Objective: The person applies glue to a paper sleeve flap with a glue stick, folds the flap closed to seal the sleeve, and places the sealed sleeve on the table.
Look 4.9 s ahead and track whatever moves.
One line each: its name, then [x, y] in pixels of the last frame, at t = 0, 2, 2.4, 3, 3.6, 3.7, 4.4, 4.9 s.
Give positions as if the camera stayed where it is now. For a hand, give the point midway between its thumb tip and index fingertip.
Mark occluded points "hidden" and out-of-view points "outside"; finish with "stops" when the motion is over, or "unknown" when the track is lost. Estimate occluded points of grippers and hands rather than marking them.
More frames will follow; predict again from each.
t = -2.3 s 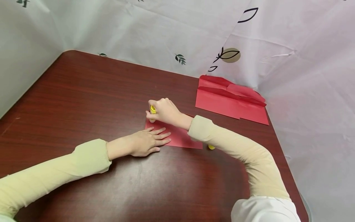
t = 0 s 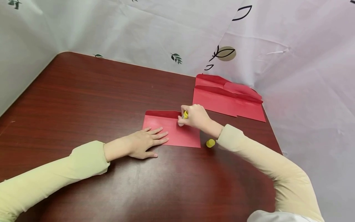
yellow and white glue stick: [185, 117] [202, 116] [201, 117] [200, 117] [205, 113] [203, 112] [191, 102] [187, 106]
right hand: [179, 117] [196, 116] [195, 118] [195, 118] [201, 112] [200, 110] [187, 101] [183, 107]

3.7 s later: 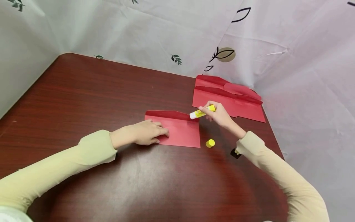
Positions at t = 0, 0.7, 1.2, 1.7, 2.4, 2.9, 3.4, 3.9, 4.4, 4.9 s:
yellow and white glue stick: [202, 112] [190, 102] [187, 106] [184, 112] [182, 115] [181, 116] [179, 116] [181, 119] [183, 119] [190, 119]
left hand: [159, 141] [167, 119] [164, 121] [165, 126] [172, 135] [171, 135] [170, 136] [167, 135] unknown
right hand: [200, 110] [187, 102] [183, 107] [180, 113] [177, 116] [176, 116] [175, 117] [177, 120] [179, 120] [186, 120]

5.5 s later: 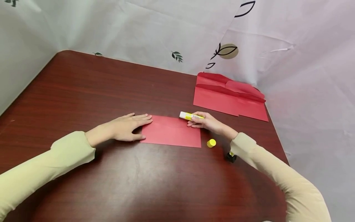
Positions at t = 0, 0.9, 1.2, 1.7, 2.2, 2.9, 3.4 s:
yellow and white glue stick: [192, 117] [199, 108] [202, 105] [212, 106] [213, 118] [216, 126] [216, 128]
red paper envelope: [171, 131] [171, 132] [168, 129] [149, 119] [119, 111] [110, 118] [113, 118]
left hand: [145, 130] [150, 126] [146, 128] [123, 111] [84, 96] [74, 107] [117, 94]
right hand: [188, 118] [197, 108] [199, 106] [210, 107] [211, 119] [214, 128] [213, 130]

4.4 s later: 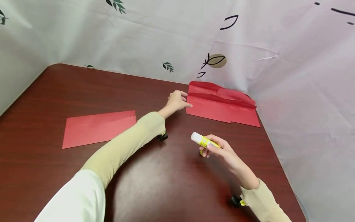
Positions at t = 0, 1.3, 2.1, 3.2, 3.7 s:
yellow and white glue stick: [205, 142] [204, 144] [205, 140] [236, 108] [237, 108]
red paper envelope: [209, 107] [210, 106] [206, 105] [206, 105] [203, 101]
left hand: [187, 100] [189, 103] [186, 98] [184, 98] [179, 96]
right hand: [203, 146] [201, 148] [203, 142] [236, 105] [236, 105]

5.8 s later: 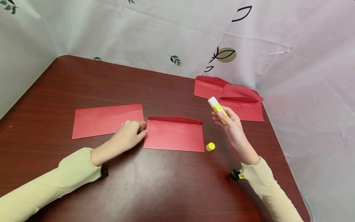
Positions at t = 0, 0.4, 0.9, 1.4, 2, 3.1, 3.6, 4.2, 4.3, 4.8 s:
yellow and white glue stick: [219, 110] [210, 111] [197, 110] [171, 113] [154, 115] [163, 116] [176, 117] [189, 118] [191, 118] [200, 120]
left hand: [145, 129] [160, 141] [164, 151] [166, 151] unknown
right hand: [217, 110] [208, 113] [195, 109] [165, 112] [147, 116] [156, 117] [170, 120] [182, 121] [185, 121] [195, 122]

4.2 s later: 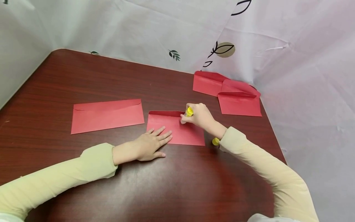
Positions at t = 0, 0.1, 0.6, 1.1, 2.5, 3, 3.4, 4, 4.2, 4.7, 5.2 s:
yellow and white glue stick: [189, 113] [191, 114] [200, 115] [206, 116] [195, 115] [188, 114] [179, 113] [162, 112] [157, 112] [159, 112] [169, 113]
right hand: [182, 116] [184, 116] [194, 117] [200, 118] [188, 117] [181, 117] [171, 117] [154, 117] [149, 117] [151, 117] [162, 117]

